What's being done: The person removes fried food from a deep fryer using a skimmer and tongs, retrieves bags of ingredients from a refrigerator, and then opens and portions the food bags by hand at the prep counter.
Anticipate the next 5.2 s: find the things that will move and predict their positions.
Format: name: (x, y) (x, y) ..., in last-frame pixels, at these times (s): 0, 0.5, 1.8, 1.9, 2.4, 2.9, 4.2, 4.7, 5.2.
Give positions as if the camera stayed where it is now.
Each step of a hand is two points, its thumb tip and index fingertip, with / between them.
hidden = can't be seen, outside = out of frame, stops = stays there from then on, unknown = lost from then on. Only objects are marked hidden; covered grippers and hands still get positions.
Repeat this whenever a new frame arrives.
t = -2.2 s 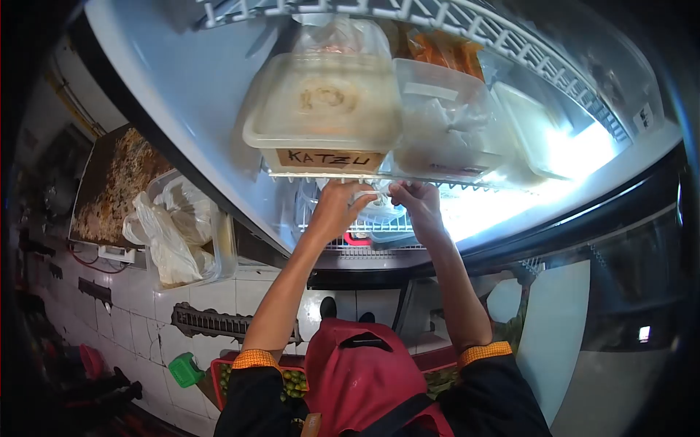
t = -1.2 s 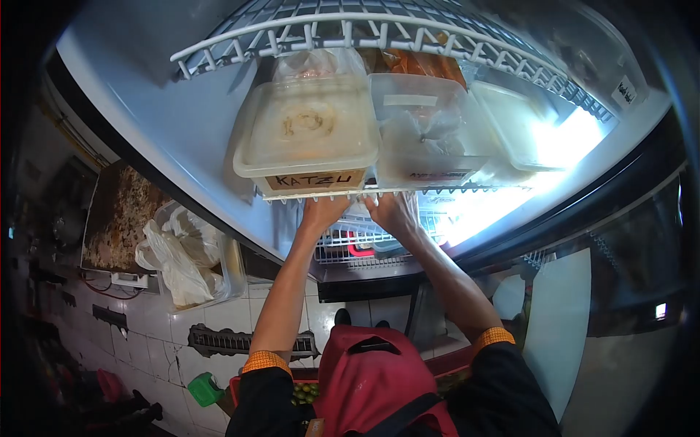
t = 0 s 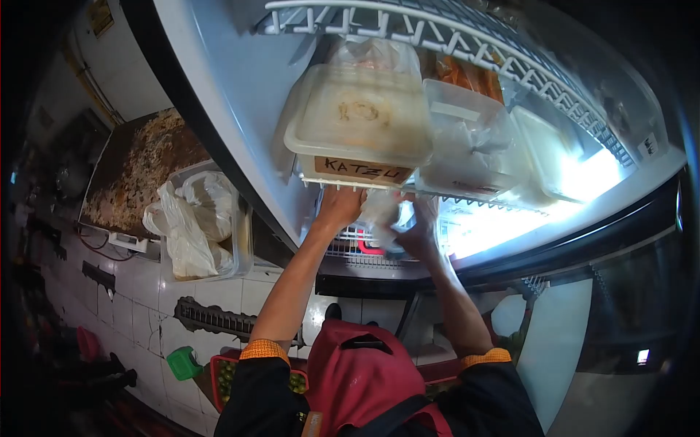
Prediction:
small clear plastic bag of meat: (382, 219) (403, 202) (244, 286) (244, 287) (292, 399) (411, 427) (437, 234) (319, 307) (190, 312)
clear plastic tub of white bags: (202, 223) (202, 223) (198, 226) (200, 226) (218, 317) (364, 344) (388, 211) (369, 211) hidden
glass refrigerator door: (552, 344) (552, 344) (552, 344) (552, 344) (552, 344) (552, 344) (552, 344) (552, 344) (503, 345)
left hand: (363, 194)/(363, 182) (368, 161)/(357, 145) (165, 273)/(177, 268) (169, 273)/(177, 269) (187, 390)/(188, 350) (308, 411)/(301, 360) (340, 189)/(338, 179) (319, 302)/(332, 298) (188, 317)/(198, 306)
right hand: (392, 213)/(412, 191) (409, 195)/(412, 187) (230, 272)/(230, 260) (228, 265)/(233, 265) (275, 388)/(280, 355) (411, 420)/(413, 374) (456, 204)/(436, 208) (367, 292)/(361, 286) (333, 392)/(333, 391)

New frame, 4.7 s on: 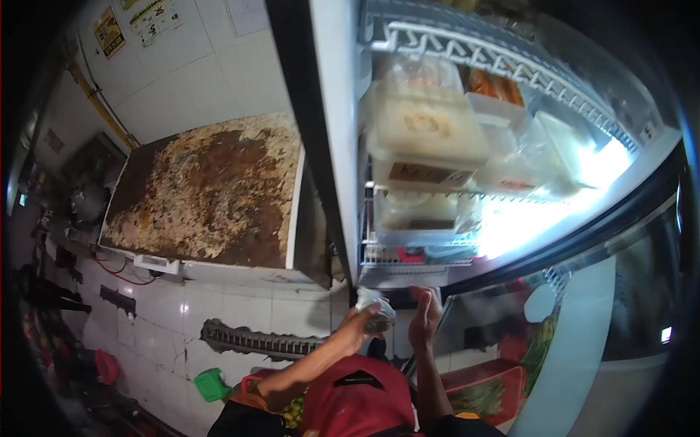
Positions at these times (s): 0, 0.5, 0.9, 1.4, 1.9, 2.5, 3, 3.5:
small clear plastic bag of meat: (375, 312) (233, 331) (170, 307) (113, 298) (77, 291) (62, 309) (52, 308) (45, 308)
glass refrigerator door: (563, 339) (499, 349) hidden hidden hidden hidden hidden hidden
left hand: (377, 307)/(385, 303) (232, 336)/(241, 325) (171, 315)/(179, 307) (114, 299)/(117, 291) (76, 291)/(79, 287) (60, 307)/(62, 309) (53, 308)/(54, 308) (45, 307)/(45, 307)
right hand: (423, 292)/(414, 289) (376, 401)/(375, 401) (271, 282)/(271, 280) (193, 253)/(195, 252) (140, 259)/(142, 258) (63, 312)/(64, 309) (51, 310)/(51, 307) (45, 307)/(45, 306)

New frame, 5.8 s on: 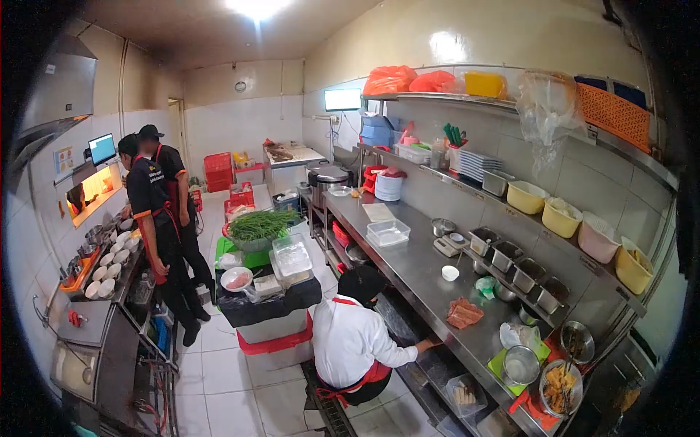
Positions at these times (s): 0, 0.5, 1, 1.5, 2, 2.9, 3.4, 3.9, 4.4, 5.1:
small clear plastic bag of meat: hidden hidden hidden outside (442, 422) (440, 406) (449, 406) (450, 404) (438, 406) (441, 403)
metal tongs: hidden hidden hidden (575, 386) (577, 388) (570, 382) (566, 388) (573, 384) (599, 411) (589, 400)
fried chicken piece: hidden hidden hidden (547, 391) (547, 391) (547, 391) (547, 391) (547, 391) (584, 418) hidden

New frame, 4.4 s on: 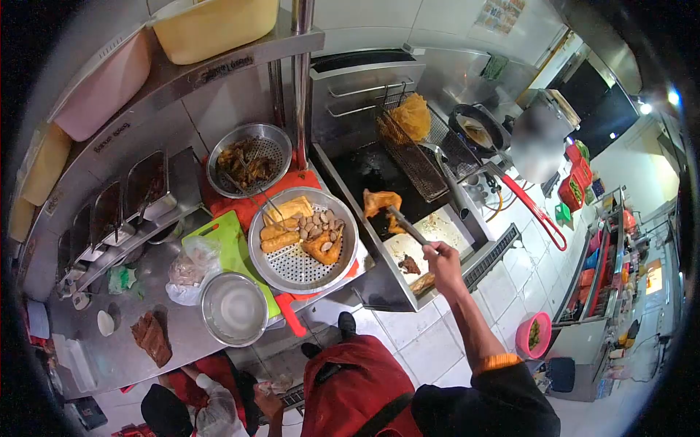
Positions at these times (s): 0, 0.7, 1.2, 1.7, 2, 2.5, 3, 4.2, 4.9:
small clear plastic bag of meat: (273, 386) (274, 401) (267, 422) outside outside outside outside outside (310, 424)
metal tongs: (409, 228) (373, 230) hidden hidden hidden hidden hidden hidden (332, 305)
left hand: (268, 386)/(264, 385) (281, 406)/(276, 398) (262, 408)/(252, 395) outside outside outside outside outside (282, 432)/(295, 413)
right hand: (425, 247)/(425, 249) (400, 251)/(403, 239) (273, 366)/(258, 357) outside outside outside outside outside (342, 342)/(341, 328)

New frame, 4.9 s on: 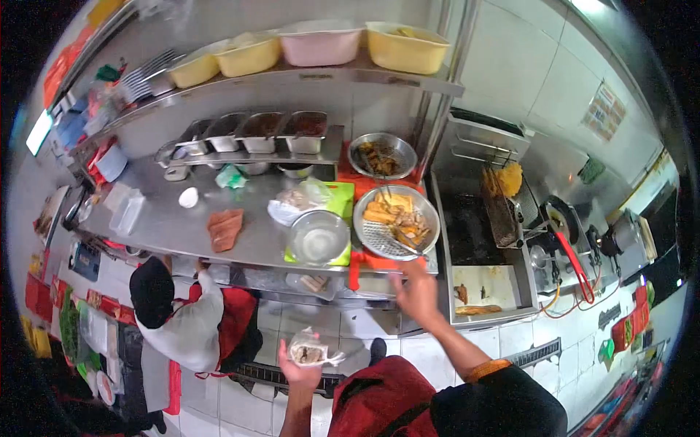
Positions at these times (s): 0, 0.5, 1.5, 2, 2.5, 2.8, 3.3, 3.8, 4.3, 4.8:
small clear plastic bag of meat: (308, 351) (335, 328) (297, 307) (312, 310) (307, 311) (313, 314) (305, 324) (386, 221) (393, 221) (385, 215)
metal tongs: (405, 245) (404, 231) (390, 209) (446, 216) (464, 240) (421, 186) (404, 178) (404, 199) (412, 192) (420, 177)
golden fried rectangular slice: (376, 217) (376, 217) (374, 220) (428, 212) hidden hidden hidden hidden hidden hidden
left hand: (281, 341)/(305, 333) (320, 316)/(334, 316) (280, 293)/(298, 296) (296, 293)/(316, 296) (290, 294)/(307, 297) (296, 299)/(314, 302) (285, 309)/(302, 309) (384, 215)/(394, 209) (391, 215)/(394, 210) (384, 210)/(387, 204)
right hand: (394, 279)/(400, 267) (415, 252)/(416, 239) (400, 218)/(404, 214) (460, 235)/(463, 235) (468, 250)/(475, 249) (432, 196)/(434, 190) (414, 180)/(413, 176) (422, 215)/(417, 207) (427, 202)/(423, 193) (437, 190)/(436, 186)

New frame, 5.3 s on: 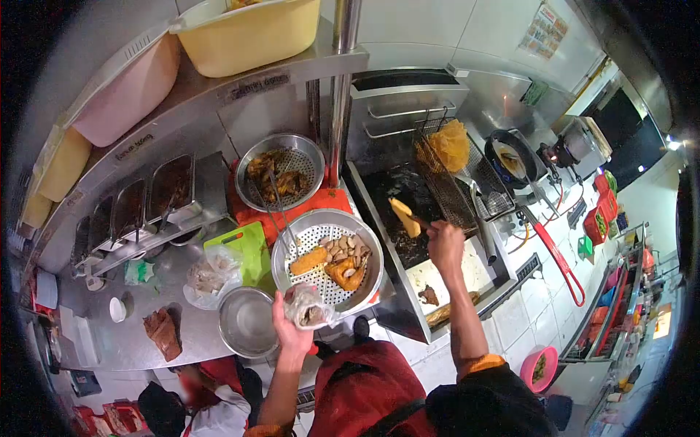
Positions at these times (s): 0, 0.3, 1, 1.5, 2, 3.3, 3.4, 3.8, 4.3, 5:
small clear plastic bag of meat: (307, 308) (301, 328) (295, 302) (298, 293) (282, 285) (323, 290) (323, 289) (323, 291) (327, 292) (305, 300)
metal tongs: (418, 221) (407, 234) (340, 275) stops
pale yellow fried tofu slice: (405, 217) (392, 225) hidden hidden hidden hidden hidden hidden hidden hidden
metal skimmer: (481, 219) (481, 219) (481, 219) (481, 219) (481, 219) (481, 219) (481, 219) (481, 219) (481, 219) (494, 209)
left hand: (275, 294)/(298, 286) (262, 315)/(295, 304) (266, 302)/(285, 282) (279, 278)/(287, 274) (244, 283)/(252, 284) (290, 268)/(303, 273) (285, 268)/(304, 277) (286, 272)/(294, 271) (287, 270)/(304, 264) (280, 290)/(297, 283)
right hand: (434, 233)/(434, 225) (419, 232)/(421, 235) (318, 303)/(315, 292) (302, 298)/(302, 281) (296, 299)/(288, 271) (322, 303)/(319, 280) (322, 303)/(320, 280) (325, 306)/(324, 280) (333, 303)/(334, 279) (514, 250)/(515, 239)

